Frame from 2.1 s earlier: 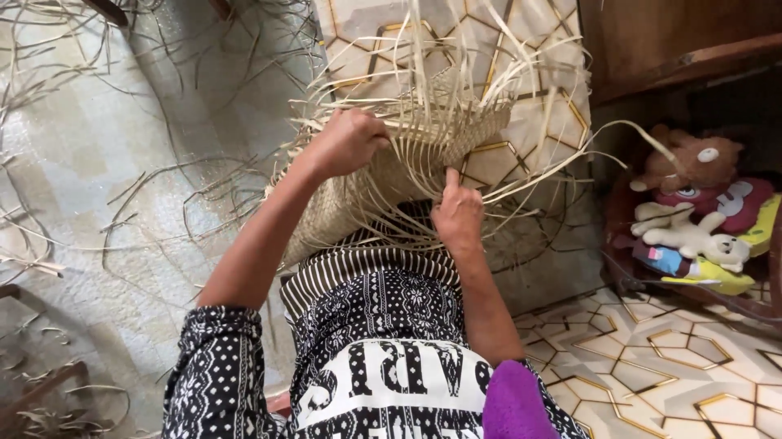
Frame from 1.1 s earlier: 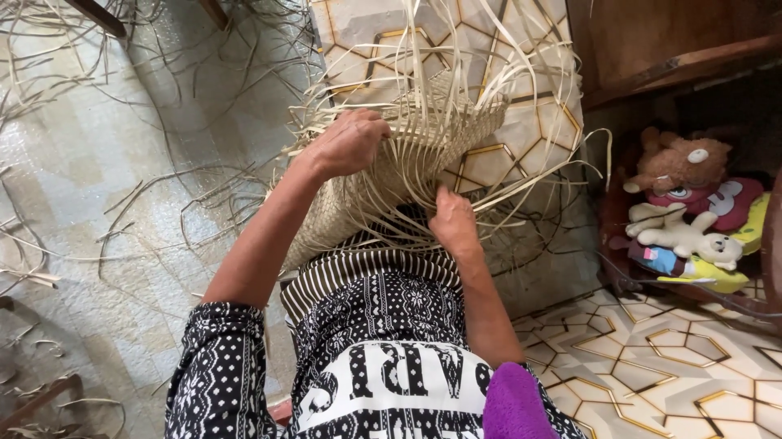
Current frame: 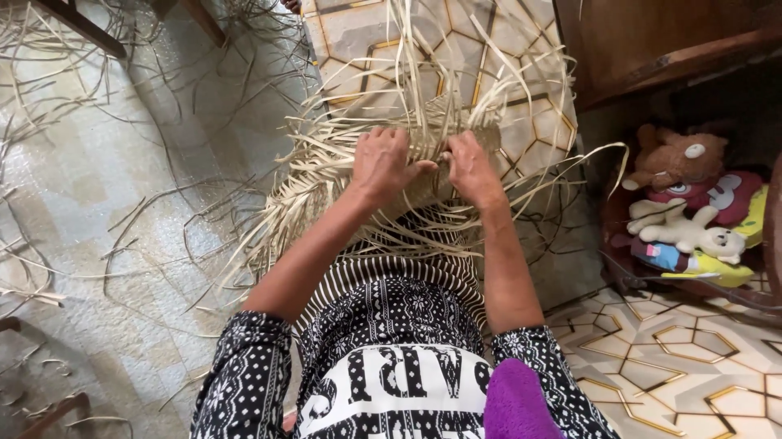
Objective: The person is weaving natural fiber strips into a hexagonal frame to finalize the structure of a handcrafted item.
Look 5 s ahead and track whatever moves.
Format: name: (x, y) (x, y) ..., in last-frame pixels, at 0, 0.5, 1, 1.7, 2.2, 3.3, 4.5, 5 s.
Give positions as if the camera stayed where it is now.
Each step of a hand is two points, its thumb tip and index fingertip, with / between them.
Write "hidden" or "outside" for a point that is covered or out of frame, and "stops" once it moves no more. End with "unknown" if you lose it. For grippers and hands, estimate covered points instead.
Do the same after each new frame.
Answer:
partly woven straw basket with loose fiber ends: (385, 176) (384, 179) (385, 178) (382, 183) (372, 187) (427, 182) (394, 187) (389, 188)
left hand: (429, 166)/(401, 149) (431, 152)/(409, 124) (435, 147)/(396, 105) (433, 150)/(427, 152) (132, 112)/(141, 116) (458, 142)/(443, 148) (401, 156)/(401, 159) (400, 161)/(407, 167)
right hand: (449, 154)/(447, 154) (436, 164)/(442, 159) (751, 318)/(778, 304) (435, 155)/(435, 150) (431, 156)/(432, 149) (445, 232)/(468, 191) (439, 146)/(437, 145) (419, 137)/(424, 140)

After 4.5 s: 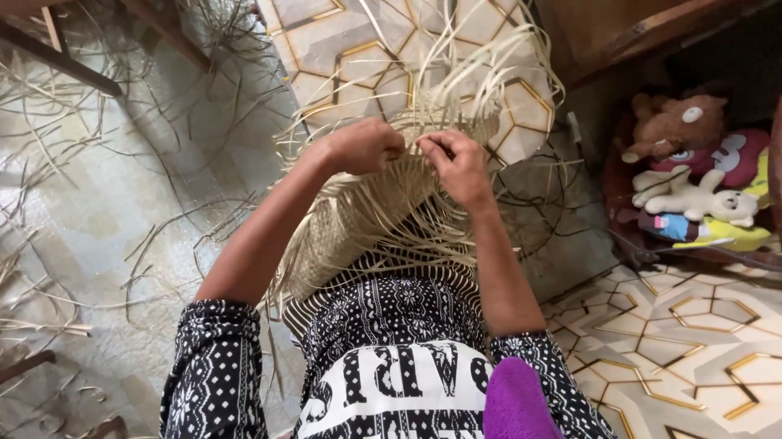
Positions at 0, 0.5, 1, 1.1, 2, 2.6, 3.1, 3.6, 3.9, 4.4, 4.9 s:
left hand: (389, 158)/(389, 160) (388, 162)/(396, 168) (393, 166)/(398, 171) (394, 166)/(399, 171) (403, 169)/(392, 170) (400, 166)/(402, 167) (397, 168)/(392, 169) (400, 166)/(394, 169) (402, 163)/(392, 162) (400, 168)/(394, 169) (401, 170)/(394, 169)
right hand: (423, 143)/(421, 143) (403, 137)/(408, 139) (425, 135)/(427, 136) (421, 163)/(422, 164) (411, 179)/(411, 185) (418, 172)/(418, 171) (426, 149)/(423, 149) (400, 177)/(400, 180) (421, 169)/(423, 183) (417, 155)/(418, 154) (406, 151)/(409, 152)

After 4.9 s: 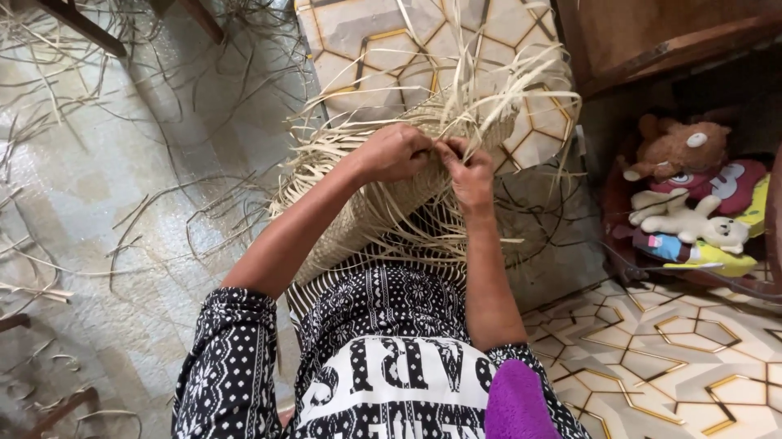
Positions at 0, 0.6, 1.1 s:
right hand: (431, 147)/(434, 148) (441, 165)/(446, 166) (445, 155)/(445, 155)

